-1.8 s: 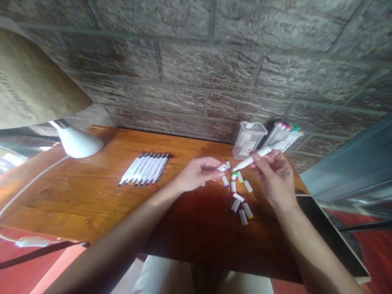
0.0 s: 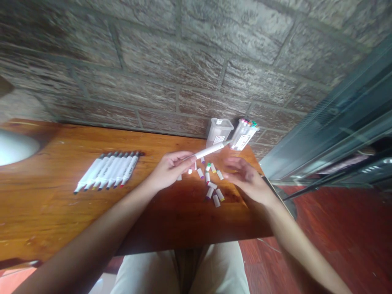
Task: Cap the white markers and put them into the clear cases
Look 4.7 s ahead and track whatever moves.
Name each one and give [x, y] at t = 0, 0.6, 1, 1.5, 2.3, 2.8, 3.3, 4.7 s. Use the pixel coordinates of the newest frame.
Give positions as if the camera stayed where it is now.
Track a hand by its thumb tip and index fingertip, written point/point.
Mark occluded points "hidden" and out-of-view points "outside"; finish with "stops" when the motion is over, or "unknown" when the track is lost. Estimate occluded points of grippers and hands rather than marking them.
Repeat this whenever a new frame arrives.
white marker with yellow tip: [209, 150] [201, 147] [202, 151] [201, 155] [190, 134] [177, 130] [184, 139] [189, 142]
white cap with yellow end: hidden hidden hidden [185, 158] [185, 158] [185, 158] [192, 152] [215, 140]
left hand: [197, 160]/[197, 166] [194, 156]/[193, 157] [195, 159]/[194, 168] [195, 165]/[195, 170] [184, 146]/[187, 152] [172, 137]/[175, 144] [177, 145]/[175, 152] [176, 144]/[173, 138]
right hand: [225, 177]/[227, 163] [211, 145]/[208, 141] [208, 147]/[205, 146] [207, 149]/[203, 149] [208, 155]/[208, 152] [189, 159]/[186, 159] [194, 156]/[191, 156] [210, 148]/[207, 140]

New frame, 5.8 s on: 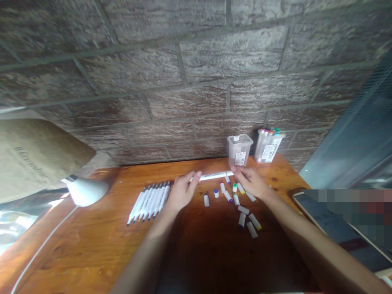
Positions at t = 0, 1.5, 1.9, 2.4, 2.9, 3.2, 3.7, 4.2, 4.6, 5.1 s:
white marker with yellow tip: [213, 176] [217, 180] [218, 183] [212, 171] [212, 167] [212, 167] [215, 166] [221, 163] [253, 127] [238, 142]
white cap with yellow end: hidden hidden hidden [192, 172] [192, 166] [194, 165] [193, 166] [202, 171] [233, 139] hidden
white cap with yellow end: [230, 173] [234, 178] [234, 180] [231, 168] [231, 167] [232, 168] [236, 166] [243, 155] [276, 113] [239, 128]
left hand: [200, 176]/[199, 186] [201, 178]/[193, 192] [206, 180]/[194, 195] [202, 172]/[201, 174] [193, 168]/[192, 160] [193, 169]/[190, 162] [191, 170]/[189, 160] [200, 178]/[197, 170] [199, 174]/[199, 169] [195, 172]/[196, 168]
right hand: [232, 168]/[240, 182] [231, 170]/[244, 184] [232, 171]/[244, 186] [228, 168]/[229, 172] [230, 173]/[227, 165] [230, 175]/[231, 170] [233, 172]/[233, 163] [242, 160]/[243, 148] [269, 119]/[280, 108] [238, 129]/[238, 123]

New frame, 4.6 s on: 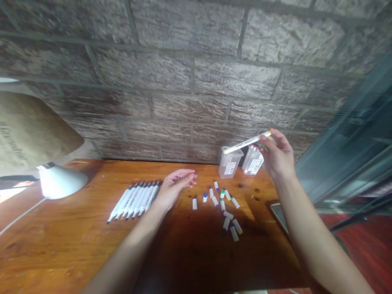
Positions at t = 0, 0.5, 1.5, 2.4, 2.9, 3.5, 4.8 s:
white marker with yellow tip: [246, 143] [231, 153] [227, 163] stops
white cap with yellow end: [266, 135] [234, 141] [229, 154] stops
white marker with red tip: [153, 197] [153, 197] [153, 197] [174, 189] [187, 184] [192, 184] [192, 180]
left hand: [194, 178]/[194, 173] [190, 175]/[191, 172] [191, 177]/[191, 174] [165, 190]/[160, 194] [191, 176]/[189, 177] [190, 178]/[191, 174] [190, 175]/[191, 171]
right hand: [260, 139]/[269, 131] [233, 141]/[233, 137] [238, 151]/[235, 152] [232, 172]/[227, 182] [217, 193]/[217, 193] [217, 192]/[217, 195] [222, 210]/[224, 210]

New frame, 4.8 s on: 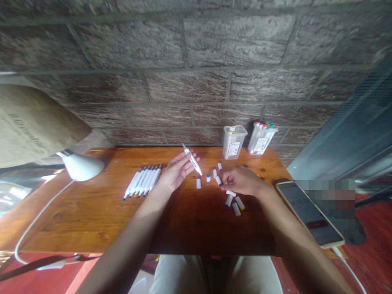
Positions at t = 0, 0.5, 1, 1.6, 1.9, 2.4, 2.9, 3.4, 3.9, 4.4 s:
white cap with red end: [231, 194] [227, 188] [215, 178] [211, 164] [212, 168] [213, 170] [214, 174] [215, 177] [216, 181] [217, 183]
right hand: [223, 188]/[226, 188] [227, 194]/[223, 189] [217, 186]/[211, 176] [212, 170]/[213, 163] [209, 169]/[209, 165] [207, 173]/[205, 168] [207, 174]/[204, 175] [207, 172]/[205, 177] [209, 167]/[208, 169] [208, 172]/[206, 164]

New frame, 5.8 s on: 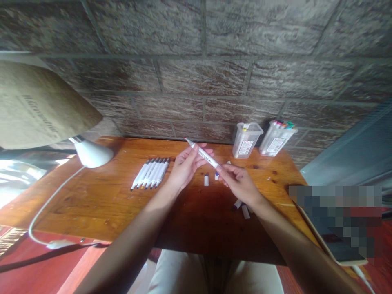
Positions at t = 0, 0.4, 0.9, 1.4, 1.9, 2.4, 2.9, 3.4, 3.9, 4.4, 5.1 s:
white marker with red tip: [205, 154] [204, 157] [203, 161] [201, 162] [201, 164] [192, 157] [187, 158] [195, 156] [210, 159] [211, 156] [208, 152]
white cap with red end: hidden [220, 168] [217, 172] [215, 173] [215, 174] [204, 166] [192, 172] [192, 170] hidden hidden hidden
white cap with red end: hidden hidden hidden hidden hidden [223, 172] [223, 169] [229, 160] [241, 149] stops
left hand: [200, 147]/[207, 146] [203, 148]/[203, 159] [203, 150]/[202, 161] [201, 147]/[203, 161] [199, 152]/[201, 163] [191, 142]/[194, 155] [195, 144]/[193, 157] [203, 155]/[206, 151] [211, 164]/[216, 159] [209, 162]/[212, 155] [206, 158]/[209, 151]
right hand: [217, 170]/[214, 174] [217, 172]/[216, 170] [213, 175]/[216, 179] [216, 176]/[215, 180] [212, 177]/[212, 182] [236, 158]/[235, 162] [222, 169]/[223, 171] [229, 160]/[228, 156] [244, 150]/[244, 146] [244, 150]/[245, 145] [241, 155]/[244, 150]

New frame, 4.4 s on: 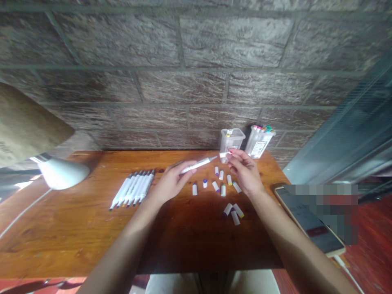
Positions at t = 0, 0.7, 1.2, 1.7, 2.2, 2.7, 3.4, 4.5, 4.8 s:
white marker with red tip: [197, 165] [194, 161] [198, 166] [199, 168] [203, 173] [202, 170] [208, 160] [209, 166] [212, 165]
white cap with red end: hidden hidden hidden hidden hidden [187, 175] [189, 164] [192, 171] [192, 173]
white cap with red end: [225, 154] [224, 156] [217, 163] [216, 166] [218, 170] [218, 166] [227, 156] [228, 160] [233, 156]
left hand: [196, 172]/[199, 164] [191, 168]/[194, 160] [194, 172]/[197, 165] [197, 174]/[199, 168] [200, 179]/[202, 173] [199, 175]/[198, 165] [193, 169]/[191, 161] [197, 174]/[195, 171] [199, 178]/[196, 172]
right hand: [228, 157]/[229, 152] [226, 162]/[228, 157] [220, 169]/[219, 160] [220, 166]/[218, 161] [223, 169]/[220, 165] [223, 164]/[221, 164] [233, 156]/[231, 149] [226, 168]/[227, 155] [232, 162]/[234, 150]

